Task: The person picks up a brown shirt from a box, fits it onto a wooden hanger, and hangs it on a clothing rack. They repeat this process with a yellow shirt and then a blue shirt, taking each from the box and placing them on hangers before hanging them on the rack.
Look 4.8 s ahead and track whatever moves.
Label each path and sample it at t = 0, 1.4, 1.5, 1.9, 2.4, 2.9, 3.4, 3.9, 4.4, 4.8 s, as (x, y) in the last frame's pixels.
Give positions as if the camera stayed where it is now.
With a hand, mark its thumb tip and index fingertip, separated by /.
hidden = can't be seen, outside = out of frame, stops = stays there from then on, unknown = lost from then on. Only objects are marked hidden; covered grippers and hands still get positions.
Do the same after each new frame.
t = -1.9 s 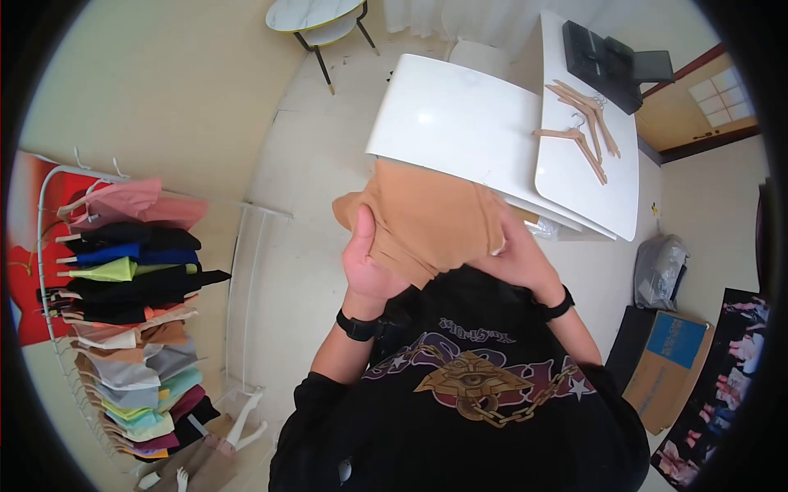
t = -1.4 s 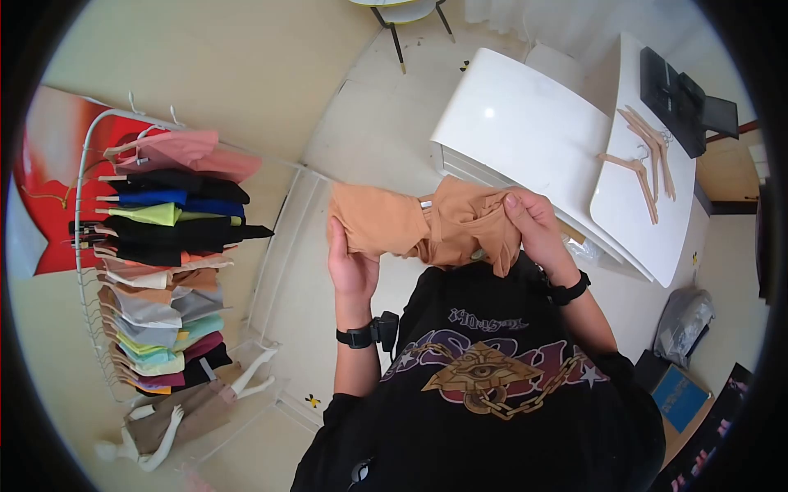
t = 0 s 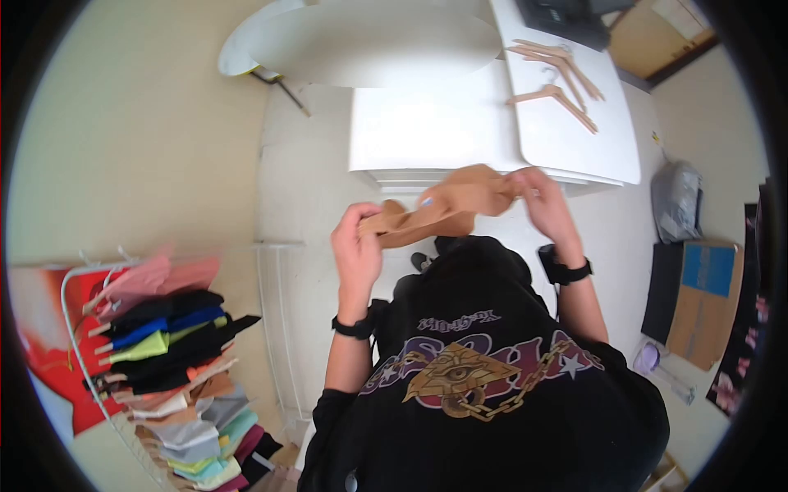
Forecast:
brown shirt: (443, 207) (461, 122) (472, 113) (489, 112) (458, 162) (443, 312) (442, 381) (435, 346) (421, 289) (416, 279)
wooden hanger: (552, 92) (552, 78) (552, 79) (553, 71) (555, 49) (504, 221) (440, 344) (437, 301) (395, 228) (372, 245)
left hand: (363, 231)/(376, 212) (446, 137)/(448, 133) (452, 132)/(456, 127) (454, 135)/(459, 121) (448, 198)/(450, 193) (447, 319)/(461, 328) (462, 360)/(476, 362) (439, 401)/(456, 393) (408, 360)/(429, 360) (408, 333)/(429, 333)
right hand: (520, 182)/(510, 180) (574, 115)/(576, 105) (576, 116)/(576, 108) (576, 108)/(579, 103) (519, 102)/(519, 114) (471, 245)/(477, 257) (455, 335)/(454, 338) (437, 273)/(424, 271) (411, 205)/(410, 198) (405, 206)/(395, 209)

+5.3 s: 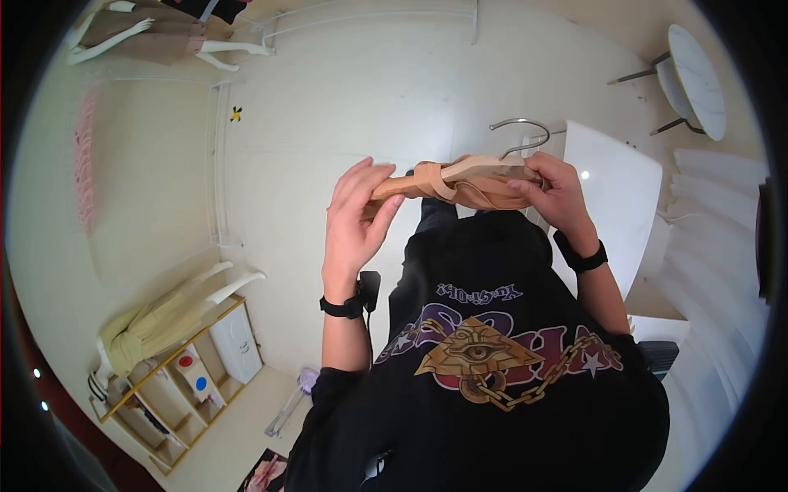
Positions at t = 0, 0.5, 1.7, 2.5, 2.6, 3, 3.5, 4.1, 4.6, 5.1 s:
brown shirt: (456, 191) (314, 107) outside hidden hidden hidden hidden hidden hidden hidden
wooden hanger: (480, 169) (363, 77) outside hidden hidden hidden hidden hidden hidden hidden
left hand: (398, 192)/(385, 167) (295, 129)/(296, 128) (245, 11)/(246, 20) outside outside outside outside outside (579, 65)/(581, 71) (601, 158)/(596, 162)
right hand: (511, 184)/(517, 172) (473, 123)/(483, 88) outside outside outside unknown

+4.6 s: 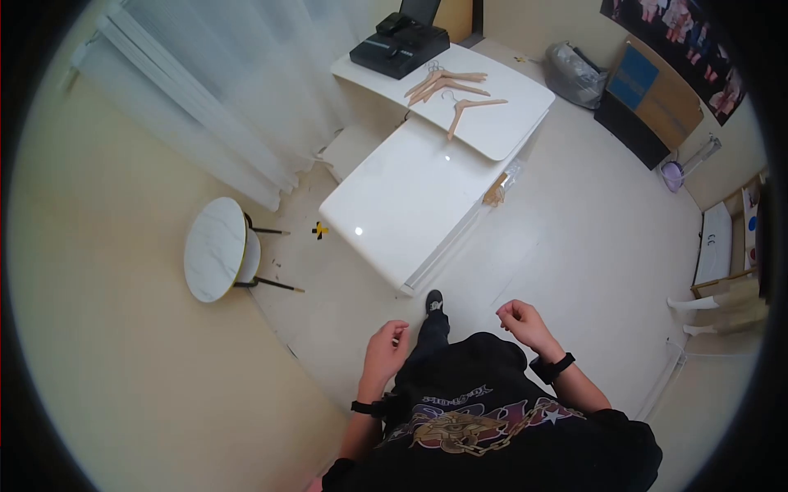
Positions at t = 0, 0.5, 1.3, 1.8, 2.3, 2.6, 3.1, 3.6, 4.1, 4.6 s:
left hand: (404, 333)/(403, 327) (433, 257)/(434, 254) (546, 189)/(541, 189) (620, 179)/(615, 181) (664, 138)/(663, 141) (646, 114)/(644, 116) (647, 90)/(645, 91) (659, 87)/(658, 89) (674, 77)/(677, 73) (670, 82)/(668, 84)
right hand: (501, 315)/(499, 316) (513, 271)/(514, 268) (604, 187)/(601, 187) (655, 230)/(654, 232) (684, 175)/(683, 178) (675, 147)/(674, 149) (673, 100)/(671, 101) (685, 114)/(684, 115) (690, 92)/(690, 93) (676, 90)/(677, 92)

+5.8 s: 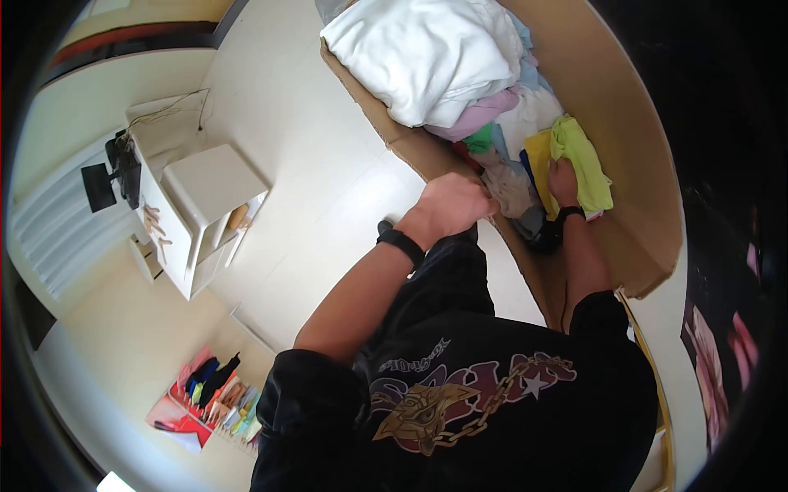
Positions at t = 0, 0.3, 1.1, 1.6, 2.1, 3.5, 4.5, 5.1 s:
yellow-green shirt: (581, 166) (585, 181) (236, 257) (233, 301) (225, 326) (221, 362) (185, 332) (196, 340)
left hand: (476, 210)/(483, 212) (479, 224)/(486, 219) (198, 324)/(202, 289) (208, 360)/(206, 332) (225, 354)/(217, 340) (230, 404)/(225, 399) (172, 347)/(169, 335) (186, 349)/(183, 347)
right hand: (551, 161)/(554, 165) (626, 246)/(618, 226) (258, 339)/(240, 317) (209, 314)/(208, 303) (195, 368)/(197, 368) (182, 341)/(187, 344) (180, 361)/(179, 358) (182, 361)/(179, 358)

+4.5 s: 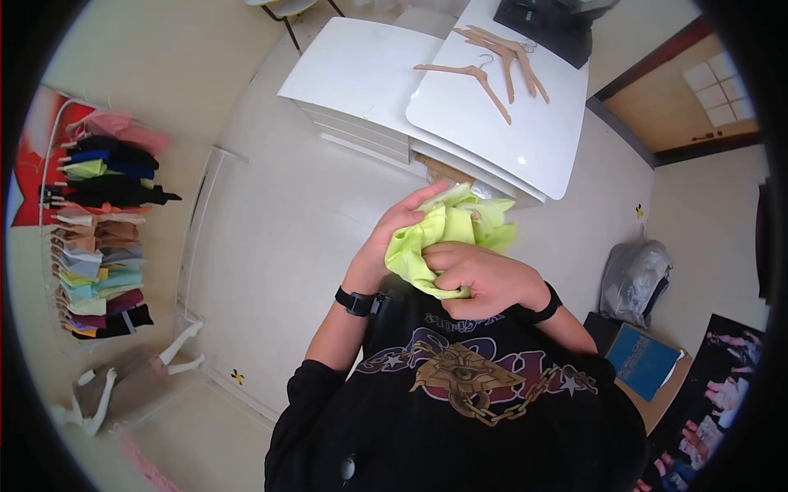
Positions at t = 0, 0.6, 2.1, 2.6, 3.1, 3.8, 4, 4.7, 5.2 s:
yellow-green shirt: (446, 234) (350, 234) (388, 73) (363, 92) (326, 102) (214, 164) (221, 191) (168, 251) (145, 253)
wooden hanger: (475, 73) (475, 73) (475, 73) (476, 79) (440, 13) (291, 105) (274, 136) (181, 215) (155, 237)
left hand: (419, 210)/(445, 184) (341, 216)/(330, 194) (333, 115)/(341, 100) (317, 103)/(326, 98) (296, 116)/(305, 107) (203, 175)/(200, 170) (195, 193)/(192, 188) (154, 287)/(150, 289) (145, 291)/(139, 288)
right hand: (450, 302)/(458, 294) (387, 271)/(394, 257) (422, 54)/(409, 55) (490, 104)/(497, 92) (431, 43)/(430, 40) (271, 142)/(271, 139) (253, 169)/(251, 165) (177, 206)/(177, 206) (160, 216)/(155, 219)

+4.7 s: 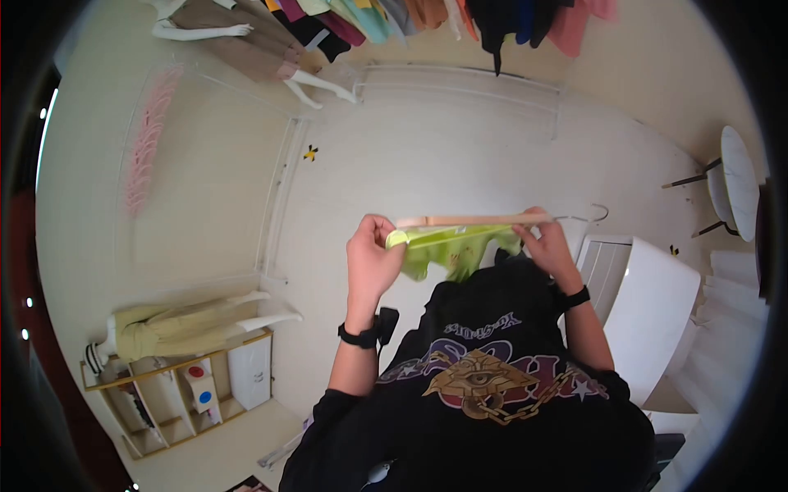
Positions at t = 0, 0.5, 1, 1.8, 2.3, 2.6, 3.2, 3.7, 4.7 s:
yellow-green shirt: (453, 248) (435, 153) (340, 104) (298, 82) (322, 40) (343, 13) outside outside outside
wooden hanger: (505, 220) (452, 151) (334, 82) (291, 52) (316, 15) outside outside outside outside
left hand: (395, 240)/(389, 231) (376, 170)/(377, 156) (309, 97)/(308, 86) (265, 96)/(260, 87) (297, 49)/(296, 43) (323, 23)/(320, 14) outside outside outside
right hand: (517, 229)/(518, 225) (500, 179)/(493, 170) (390, 120)/(390, 117) (343, 69)/(337, 66) (332, 43)/(332, 42) (364, 20)/(366, 17) (410, 4)/(417, 10) outside outside

